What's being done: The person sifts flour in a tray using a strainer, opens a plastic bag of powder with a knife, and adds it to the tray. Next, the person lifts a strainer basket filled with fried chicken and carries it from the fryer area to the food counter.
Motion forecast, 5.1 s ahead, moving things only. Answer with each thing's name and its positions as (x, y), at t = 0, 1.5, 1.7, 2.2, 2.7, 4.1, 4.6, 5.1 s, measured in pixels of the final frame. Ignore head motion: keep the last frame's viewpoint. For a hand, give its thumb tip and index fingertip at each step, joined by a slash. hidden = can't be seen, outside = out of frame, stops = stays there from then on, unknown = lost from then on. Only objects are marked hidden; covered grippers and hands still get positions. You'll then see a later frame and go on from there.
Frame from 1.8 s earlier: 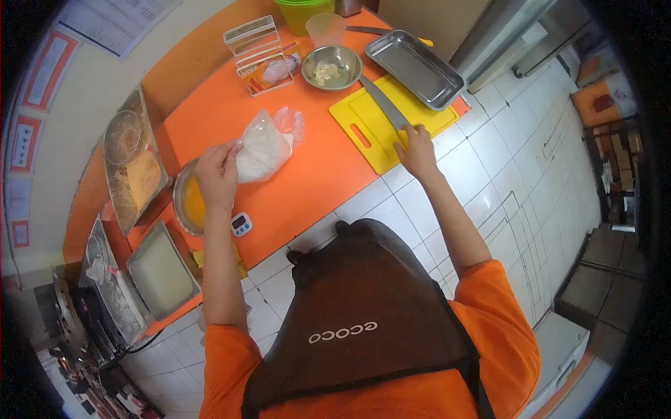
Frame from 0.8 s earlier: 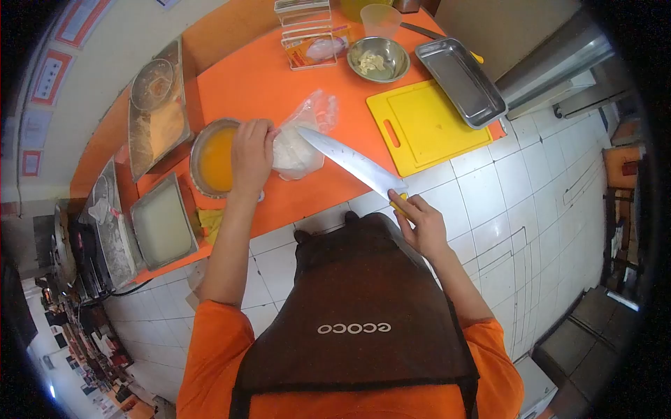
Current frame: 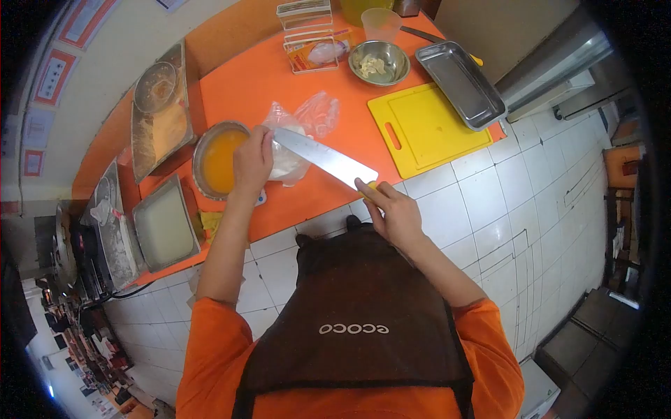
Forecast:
large knife with yellow handle: (328, 161) (279, 72) (274, 80) (396, 164) (332, 158) (373, 97) (384, 124) (389, 123)
clear plastic flour bag: (286, 153) (265, 145) (265, 145) (274, 143) (276, 156) (291, 157) (294, 153) (285, 166)
crumpled clear plastic glove: (318, 113) (244, 71) (247, 75) (353, 128) (357, 134) stops
left hand: (270, 134)/(269, 133) (247, 136)/(245, 137) (248, 136)/(243, 136) (258, 126)/(253, 129) (262, 136)/(260, 133) (286, 137)/(276, 139) (287, 147)/(274, 149) (272, 156)/(270, 158)
right hand: (371, 202)/(363, 181) (303, 86)/(296, 76) (291, 81)/(285, 78) (430, 200)/(423, 180) (381, 187)/(366, 168) (399, 135)/(400, 116) (420, 139)/(415, 127) (360, 166)/(356, 154)

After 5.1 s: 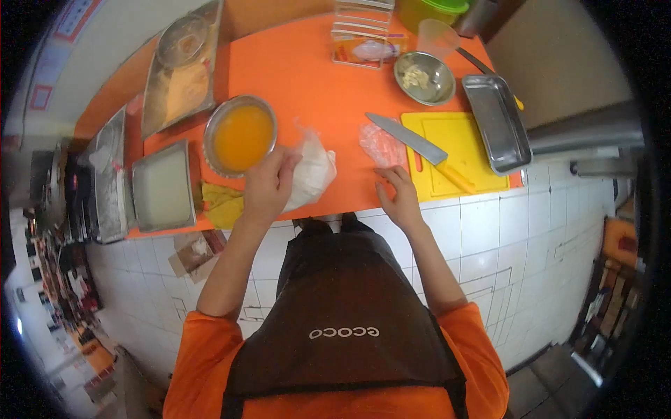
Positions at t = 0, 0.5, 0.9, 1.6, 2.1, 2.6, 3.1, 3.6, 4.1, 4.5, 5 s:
clear plastic flour bag: (309, 173) (255, 251) (140, 279) (84, 208) (88, 208) (89, 206) (88, 211) (90, 209) (92, 210) (89, 209) (84, 202)
left hand: (297, 159)/(295, 160) (194, 279)/(184, 272) (100, 291)/(96, 286) (84, 226)/(83, 222) (93, 219)/(93, 216) (96, 214)/(97, 213) (92, 215)/(94, 214) (97, 211)/(98, 204) (91, 205)/(94, 202) (79, 205)/(81, 202) (86, 201)/(89, 198)
right hand: (381, 185)/(380, 172) (281, 207)/(264, 227) (165, 240)/(162, 249) (80, 202)/(78, 186) (81, 204)/(77, 198) (80, 201)/(75, 198) (81, 207)/(79, 204) (77, 210)/(74, 205) (78, 209)/(81, 197) (85, 203)/(89, 195) (64, 198)/(66, 190)

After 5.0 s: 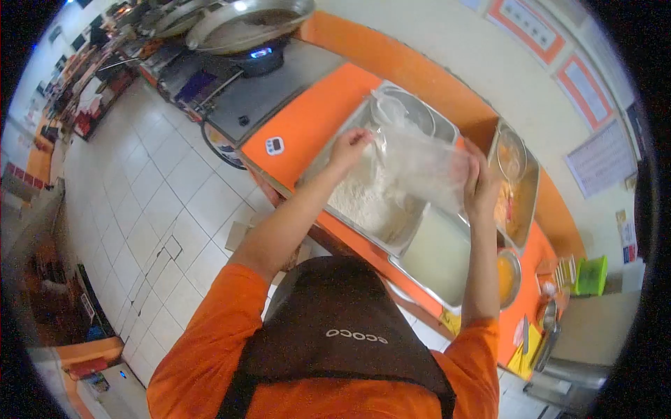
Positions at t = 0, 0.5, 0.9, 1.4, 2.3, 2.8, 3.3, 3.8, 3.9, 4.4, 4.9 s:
clear plastic flour bag: (421, 168) (414, 156) (415, 150) (433, 160) (399, 141) (407, 154) (443, 164) (266, 244) (267, 246) (254, 242) (226, 211)
left hand: (370, 136)/(370, 138) (362, 140)/(363, 143) (366, 135)/(366, 136) (378, 119)/(377, 116) (356, 139)/(355, 143) (370, 127)/(370, 127) (240, 190)/(238, 177) (166, 346)/(163, 343) (156, 336)/(154, 332) (133, 322)/(134, 323) (112, 226)/(113, 226)
right hand: (472, 157)/(468, 147) (457, 131)/(455, 124) (455, 131)/(454, 124) (497, 157)/(493, 150) (425, 116)/(429, 107) (470, 174)/(463, 159) (466, 208)/(466, 197) (271, 251)/(266, 243) (274, 248)/(272, 240) (243, 263)/(249, 262) (126, 141)/(128, 140)

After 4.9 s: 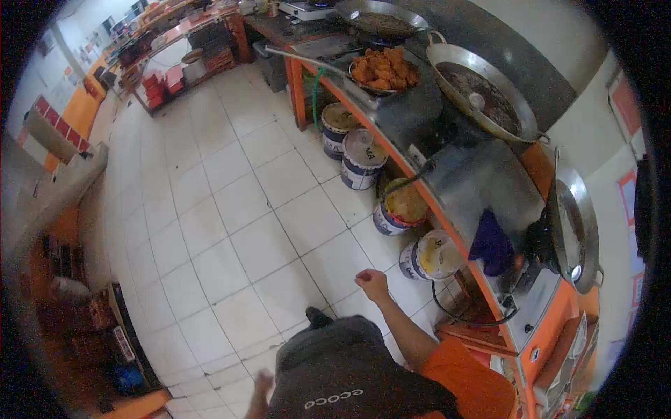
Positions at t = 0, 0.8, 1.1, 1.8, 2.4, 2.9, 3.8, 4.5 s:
clear plastic flour bag: (441, 367) (436, 326) (436, 326) (436, 326) (436, 326) (436, 326) hidden hidden
long-handled strainer basket of fried chicken: (384, 71) (384, 71) (378, 70) (379, 68) (382, 61) (366, 54) (235, 31) (144, 53)
left hand: (265, 365)/(263, 362) (280, 47)/(292, 61) (305, 47)/(301, 52) (298, 49)/(299, 51) (295, 42)/(297, 46) (270, 38)/(272, 42) (163, 57)/(166, 58) (121, 68)/(122, 70)
right hand: (358, 280)/(360, 278) (319, 75)/(311, 80) (327, 62)/(320, 65) (325, 54)/(322, 59) (325, 48)/(321, 51) (302, 43)/(302, 47) (185, 47)/(181, 52) (127, 67)/(126, 69)

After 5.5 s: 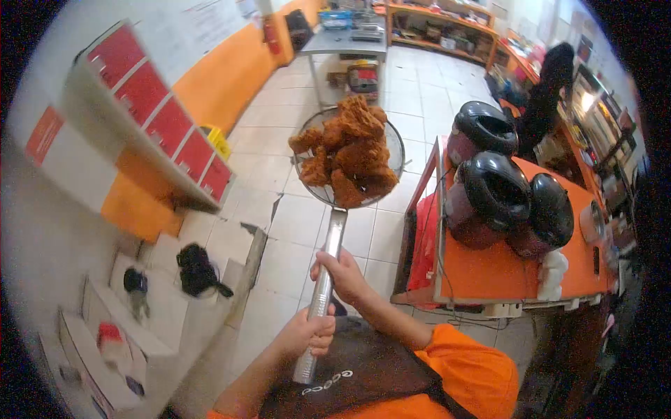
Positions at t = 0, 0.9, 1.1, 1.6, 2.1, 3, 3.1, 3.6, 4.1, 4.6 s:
long-handled strainer basket of fried chicken: (348, 155) (438, 62) (453, 59) (469, 46) (482, 39) (538, 67) (543, 70) (554, 89) (550, 92) (547, 92)
left hand: (334, 318)/(334, 312) (407, 60)/(406, 63) (418, 46)/(418, 49) (446, 33)/(445, 35) (463, 27)/(463, 28) (516, 44)/(516, 45) (520, 46)/(520, 47) (534, 60)/(534, 61) stops
right hand: (319, 255)/(319, 259) (409, 58)/(409, 61) (423, 46)/(423, 49) (449, 35)/(449, 36) (466, 29)/(465, 30) (521, 49)/(520, 50) (525, 52)/(524, 53) (539, 67)/(538, 68) stops

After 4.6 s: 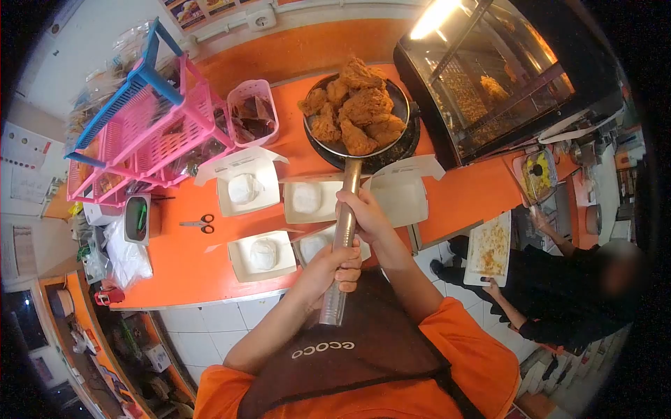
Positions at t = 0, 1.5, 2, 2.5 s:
left hand: (357, 248)/(360, 242) (330, 287)/(354, 300) (346, 347)/(346, 341) (362, 358)/(360, 346)
right hand: (341, 191)/(342, 202) (398, 292)/(383, 281) (387, 374)/(393, 373) outside

